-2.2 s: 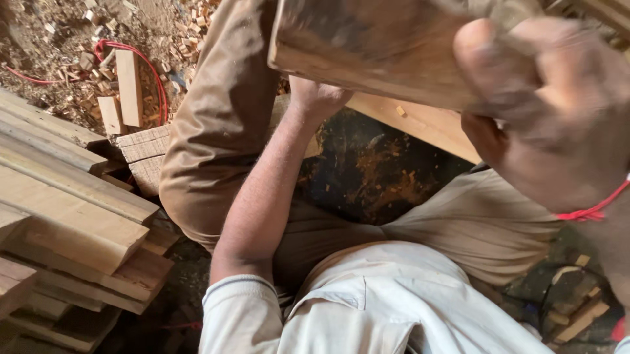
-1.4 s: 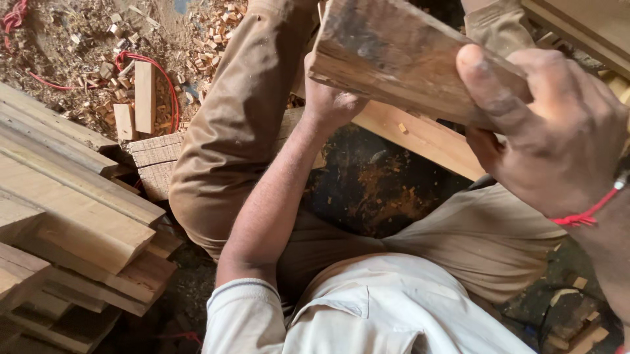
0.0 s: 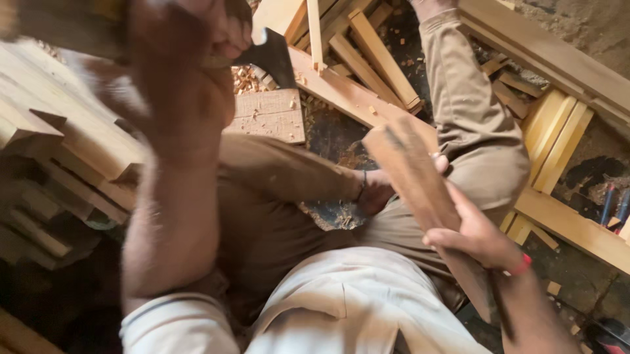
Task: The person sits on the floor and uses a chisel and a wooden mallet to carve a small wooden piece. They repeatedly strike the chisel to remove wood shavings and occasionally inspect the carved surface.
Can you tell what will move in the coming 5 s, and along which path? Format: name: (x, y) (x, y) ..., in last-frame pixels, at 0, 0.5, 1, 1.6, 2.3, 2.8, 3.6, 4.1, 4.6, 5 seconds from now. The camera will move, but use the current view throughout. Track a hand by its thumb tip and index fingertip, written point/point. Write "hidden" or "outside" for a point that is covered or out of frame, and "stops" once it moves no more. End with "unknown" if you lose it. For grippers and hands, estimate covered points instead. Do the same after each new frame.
wooden block mallet: (433, 211) (385, 167) (396, 168) stops
wooden-handled chisel: (167, 34) hidden hidden outside outside outside outside outside outside (199, 3)
pale wooden slat: (315, 29) (315, 29) (325, 12) (374, 2) (546, 33) (490, 3) stops
pale wooden slat: (384, 59) (384, 59) (384, 59) (384, 59) (384, 59) (384, 59) (380, 15) (338, 45) (288, 51) (304, 9)
right hand: (431, 234)/(433, 177) (379, 185)/(389, 143) (339, 57)/(348, 14) (417, 88)/(408, 75) (598, 177)/(596, 169) (601, 152)/(604, 142) (409, 54)/(417, 38) (369, 75)/(373, 55) (310, 74)/(312, 57) (327, 54)/(330, 37)

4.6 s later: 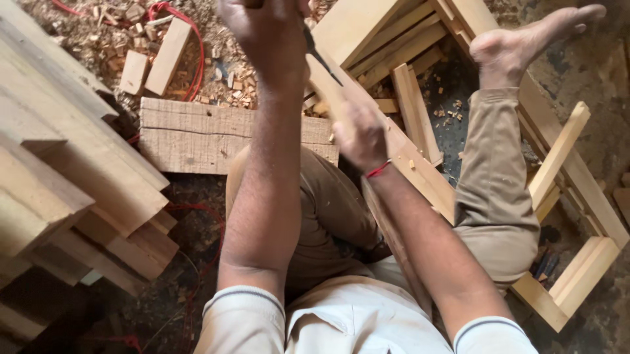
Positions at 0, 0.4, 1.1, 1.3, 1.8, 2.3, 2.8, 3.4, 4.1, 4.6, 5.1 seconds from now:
wooden block mallet: (392, 241) (392, 241) (392, 241) (392, 241) (392, 241) (392, 241) (389, 229) (391, 233) (399, 249) (499, 198) (583, 176)
wooden-handled chisel: (285, 20) (273, 28) (322, 58) (322, 53) (302, 29) (307, 29) (322, 27) (361, 54) (388, 71) (396, 82) (404, 108)
pale wooden slat: (330, 90) (363, 53) (355, 59) (357, 58) (380, 58) (392, 63) (385, 65) stops
left hand: outside/(290, 8) outside/(276, 10) outside/(304, 5) outside/(308, 3) outside/(310, 4) outside/(322, 1) outside/(331, 16) (401, 59)/(386, 59) (428, 84)/(409, 78) (432, 97)/(409, 90) (436, 117)/(422, 107)
right hand: (341, 119)/(349, 102) (366, 104)/(375, 89) (364, 98)/(383, 71) (353, 131)/(361, 97) (366, 121)/(373, 98) (372, 120)/(390, 88) (381, 240)/(402, 195) (387, 255)/(399, 206) (400, 252)/(410, 206) (529, 257)/(492, 209) (526, 195)/(539, 175)

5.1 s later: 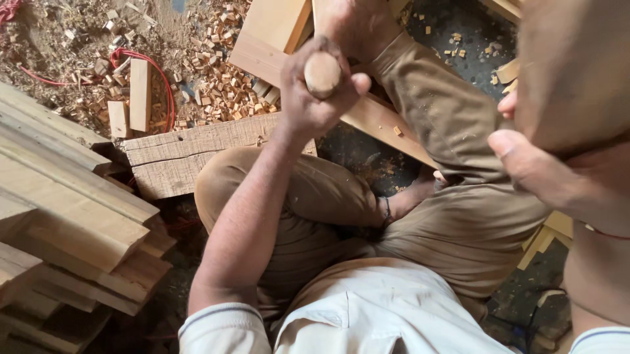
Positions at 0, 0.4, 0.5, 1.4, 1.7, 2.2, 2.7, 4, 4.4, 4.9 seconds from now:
wooden block mallet: (576, 79) (406, 49) (421, 49) (397, 51) (426, 57) (476, 59) (475, 61) (408, 56) (408, 61) (416, 55)
wooden-handled chisel: (322, 76) (325, 66) (326, 63) (327, 72) (327, 75) (311, 62) (313, 60) hidden hidden hidden
left hand: (361, 73)/(342, 67) (353, 70)/(355, 72) (354, 70)/(347, 70) (353, 79)/(349, 67) (354, 79)/(348, 70) (351, 65)/(335, 63) (355, 58)/(336, 59) (354, 77)/(354, 72) (350, 79)/(342, 62) (340, 75)/(338, 74)
right hand: (488, 130)/(503, 99) (458, 109)/(473, 33) (464, 97)/(492, 16) (452, 106)/(472, 39) (470, 95)/(491, 28) (479, 107)/(514, 43) (486, 110)/(524, 57) (448, 92)/(450, 36) (446, 102)/(457, 46) (440, 102)/(472, 35)

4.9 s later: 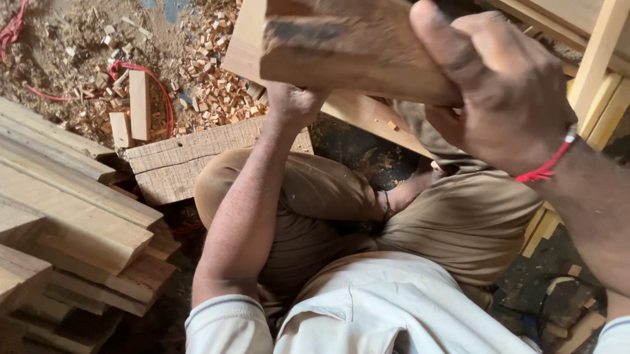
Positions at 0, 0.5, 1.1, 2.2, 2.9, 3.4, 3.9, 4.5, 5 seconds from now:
wooden block mallet: (384, 49) (384, 52) (365, 46) (380, 54) (380, 52) (386, 55) (377, 54) (368, 47) (377, 55)
wooden-handled chisel: hidden (288, 78) (296, 79) hidden (273, 75) (280, 77) (290, 77) (301, 78) (298, 75)
left hand: (327, 78)/(324, 77) (329, 70)/(327, 59) (331, 75)/(330, 75) (338, 80)/(332, 71) (309, 78)/(310, 65) (315, 72)/(320, 69) (325, 86)/(322, 77) (334, 80)/(324, 79) (330, 84)/(329, 75)
right hand: (417, 92)/(424, 24) (455, 93)/(476, 18) (438, 83)/(443, 15) (423, 80)/(411, 30) (443, 96)/(468, 18) (451, 95)/(482, 15) (427, 84)/(406, 39) (425, 78)/(432, 19) (428, 85)/(422, 27)

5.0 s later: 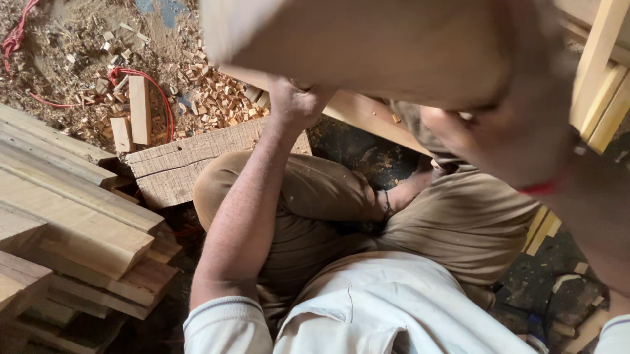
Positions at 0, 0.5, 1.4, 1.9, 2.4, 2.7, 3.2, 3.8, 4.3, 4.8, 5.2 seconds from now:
wooden block mallet: (374, 51) (377, 60) (452, 93) (450, 92) (447, 93) (448, 93) (442, 91) (341, 58) (297, 55) (295, 66) (342, 52)
wooden-handled chisel: (296, 71) (293, 68) (267, 66) (270, 65) (274, 60) (279, 67) (286, 65) (285, 86) hidden hidden hidden
left hand: (328, 80)/(327, 71) (327, 74)/(323, 72) (309, 52)/(305, 69) (314, 50)/(309, 68) (317, 46)/(303, 72) (327, 54)/(312, 65) (331, 55)/(314, 63) (320, 59)/(304, 62) (319, 63)/(305, 66) (321, 63)/(309, 66) (315, 62)/(303, 65)
right hand: (426, 82)/(419, 23) (415, 118)/(419, 37) (447, 105)/(429, 96) (442, 104)/(425, 92) (438, 103)/(421, 84) (439, 103)/(421, 79) (430, 102)/(418, 72) (429, 87)/(420, 49) (432, 90)/(427, 40) (423, 83)/(402, 37) (434, 93)/(428, 37)

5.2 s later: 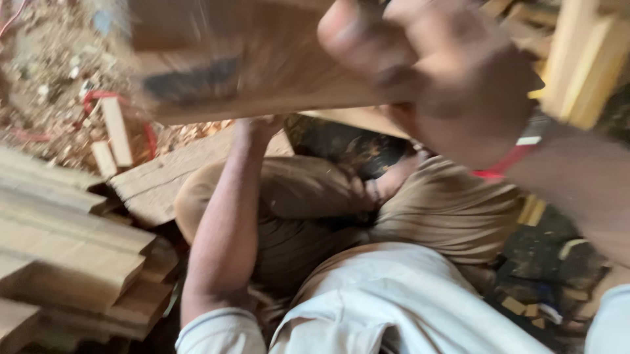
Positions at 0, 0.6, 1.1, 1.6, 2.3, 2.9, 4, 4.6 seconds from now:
wooden block mallet: (295, 59) (388, 191) (392, 207) stops
wooden-handled chisel: hidden (210, 80) (342, 130) (389, 133) (368, 142) (353, 164) (377, 137) (371, 134)
pale wooden slat: hidden (267, 58) (267, 58) (275, 50) (225, 10) (237, 24) outside (249, 2)
left hand: (277, 70)/(265, 75) (220, 47)/(211, 56) (341, 85)/(342, 92) (298, 71)/(267, 63) (265, 70)/(235, 58) (275, 83)/(245, 80) (279, 67)/(272, 69) (289, 60)/(272, 67)
right hand: (386, 91)/(350, 43) (382, 207)/(377, 170) (341, 176)/(335, 154) (384, 152)/(374, 146) (371, 164)/(357, 162) (370, 188)/(347, 177) (398, 160)/(374, 153) (387, 154)/(365, 149)

